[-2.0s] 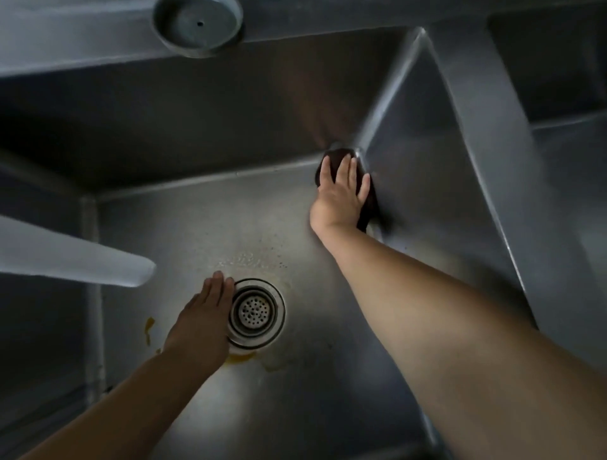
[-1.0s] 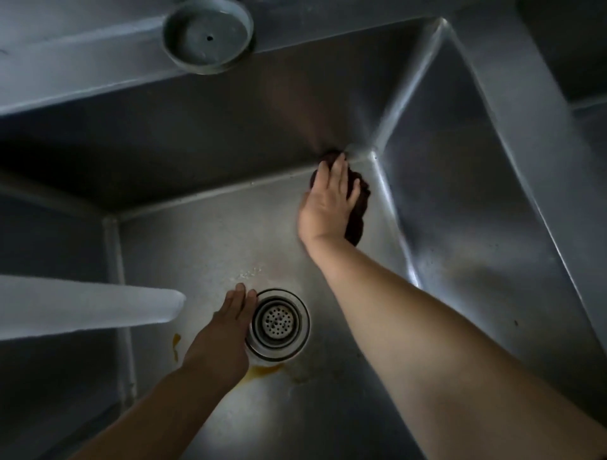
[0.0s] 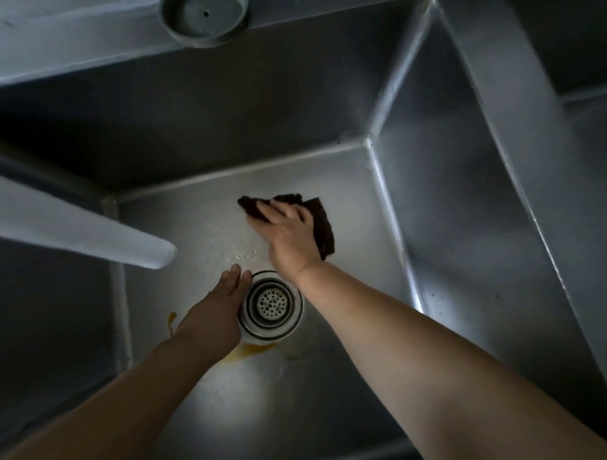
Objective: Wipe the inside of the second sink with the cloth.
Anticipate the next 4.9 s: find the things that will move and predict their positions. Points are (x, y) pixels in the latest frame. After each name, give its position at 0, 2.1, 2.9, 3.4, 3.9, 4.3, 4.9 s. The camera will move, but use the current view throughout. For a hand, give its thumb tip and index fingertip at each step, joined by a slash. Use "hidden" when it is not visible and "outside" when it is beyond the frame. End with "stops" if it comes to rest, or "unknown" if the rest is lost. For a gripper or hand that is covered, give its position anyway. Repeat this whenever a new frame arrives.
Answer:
dark brown cloth: (296, 218) (191, 210) (146, 301) (164, 397) (180, 318) (196, 362) (159, 408)
left hand: (229, 313)/(245, 259) outside outside outside outside outside outside
right hand: (273, 235)/(245, 213) (168, 225)/(154, 190) (135, 330)/(95, 309) (163, 441)/(122, 439) (177, 330)/(161, 337) (205, 384)/(176, 386) (149, 442)/(129, 440)

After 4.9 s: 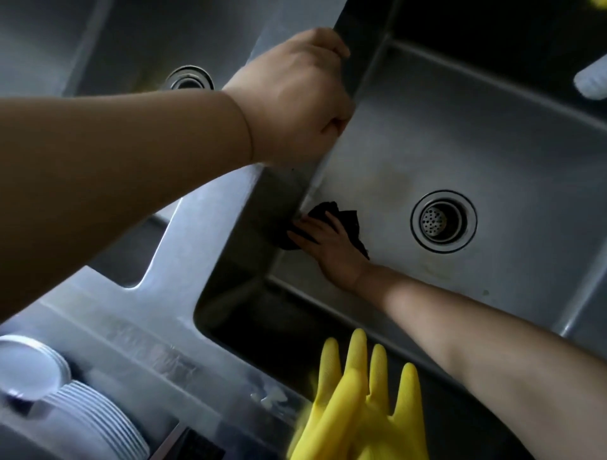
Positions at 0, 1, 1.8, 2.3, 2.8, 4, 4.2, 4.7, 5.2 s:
dark brown cloth: (327, 230) (411, 229) (470, 265) (454, 304) (542, 198) outside outside (559, 378) (496, 406)
left hand: (340, 109)/(330, 122) (337, 116)/(321, 121) (368, 207)/(372, 190) (401, 255)/(437, 235) (384, 249)/(433, 235) (376, 252)/(431, 234) (377, 254)/(432, 234) stops
right hand: (313, 244)/(295, 233) (423, 253)/(387, 231) (465, 291)/(452, 254) (440, 337)/(426, 298) (519, 213)/(530, 178) outside outside (535, 377)/(528, 368) (498, 406)/(473, 391)

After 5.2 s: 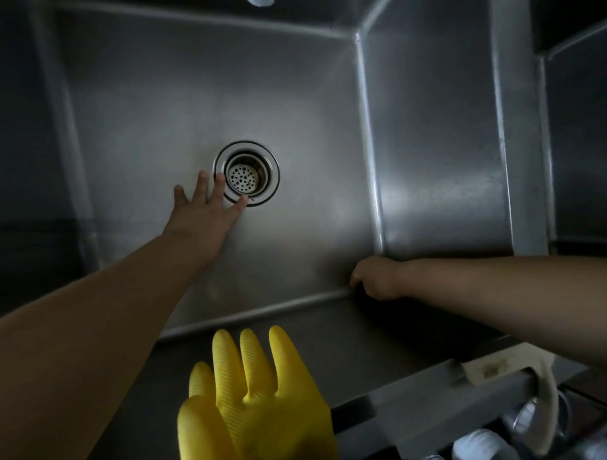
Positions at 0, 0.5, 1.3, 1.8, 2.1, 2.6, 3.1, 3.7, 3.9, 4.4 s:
dark brown cloth: (368, 285) (293, 230) (254, 170) (256, 171) (256, 170) (260, 165) (251, 175) (302, 162) (260, 196) (293, 178)
left hand: (213, 236)/(244, 190) (212, 225)/(232, 179) (206, 228)/(230, 172) (208, 223)/(231, 172) (207, 230)/(233, 174) (208, 234)/(234, 176) (204, 233)/(229, 168) (203, 229)/(224, 166) (209, 224)/(223, 165) (205, 227)/(219, 163)
right hand: (368, 284)/(351, 286) (301, 222)/(276, 218) (248, 184)/(239, 177) (245, 181)/(234, 172) (248, 183)/(238, 180) (256, 193)/(245, 177) (253, 175)/(242, 167) (301, 188)/(289, 162) (261, 223)/(239, 195) (305, 193)/(280, 180)

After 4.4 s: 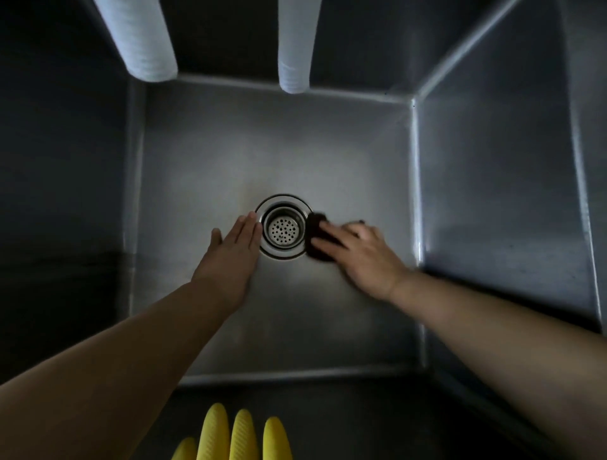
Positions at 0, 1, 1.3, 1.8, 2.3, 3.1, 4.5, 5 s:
dark brown cloth: (328, 237) (236, 259) (227, 189) (358, 183) (355, 223) (177, 153) (383, 125) (290, 239)
left hand: (233, 277)/(256, 217) outside outside/(1, 281) outside outside outside (140, 269)/(139, 273) outside
right hand: (340, 255)/(315, 238) (253, 277)/(223, 247) (252, 208)/(215, 175) (372, 211)/(358, 170) (345, 234)/(356, 201) (190, 183)/(165, 148) (376, 139)/(382, 108) (283, 283)/(279, 244)

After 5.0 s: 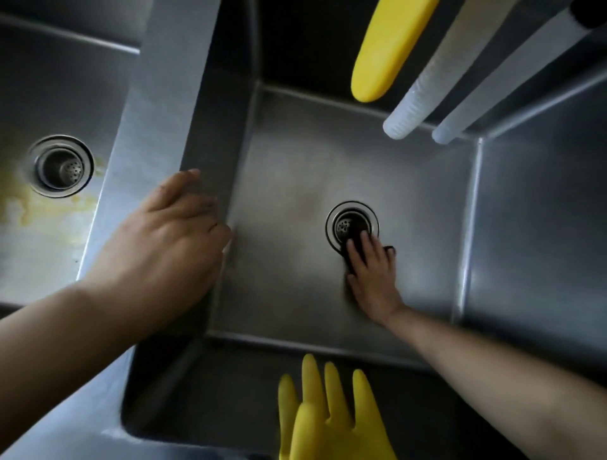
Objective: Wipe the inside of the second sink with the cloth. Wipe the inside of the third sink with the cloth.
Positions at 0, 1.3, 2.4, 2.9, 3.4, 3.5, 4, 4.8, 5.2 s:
dark brown cloth: (360, 242) (397, 311) outside outside (60, 235) (87, 239) (141, 189) (152, 101) (90, 211)
left hand: (218, 233)/(210, 239) (204, 245)/(198, 252) unknown
right hand: (350, 277)/(349, 244) (390, 313)/(396, 282) outside outside (44, 229)/(86, 200) (59, 240)/(117, 212) (109, 181)/(159, 173) (132, 111)/(142, 77) (59, 235)/(72, 202)

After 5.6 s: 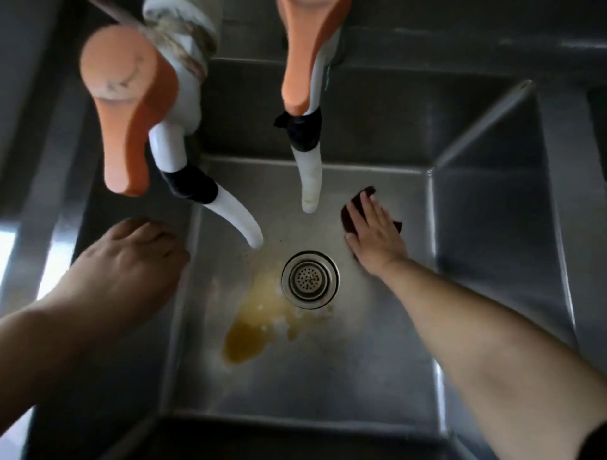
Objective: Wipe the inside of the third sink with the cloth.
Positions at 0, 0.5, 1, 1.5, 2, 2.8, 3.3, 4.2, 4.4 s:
dark brown cloth: (367, 214) (341, 302) (267, 290) (308, 200) (228, 270) (334, 189) (242, 184) (233, 385) (241, 349)
left hand: (170, 265)/(170, 262) (137, 270)/(137, 268) (133, 269)/(118, 282) (138, 270)/(118, 280) (135, 267)/(116, 277) (133, 262)/(117, 278) (135, 259)/(124, 277) (124, 262)/(113, 277) (125, 260)/(113, 276)
right hand: (350, 229)/(353, 197) (325, 330)/(326, 291) (268, 320)/(259, 288) (301, 208)/(312, 181) (221, 292)/(214, 272) (334, 213)/(344, 196) (239, 195)/(237, 170) (245, 407)/(215, 407) (254, 360)/(226, 363)

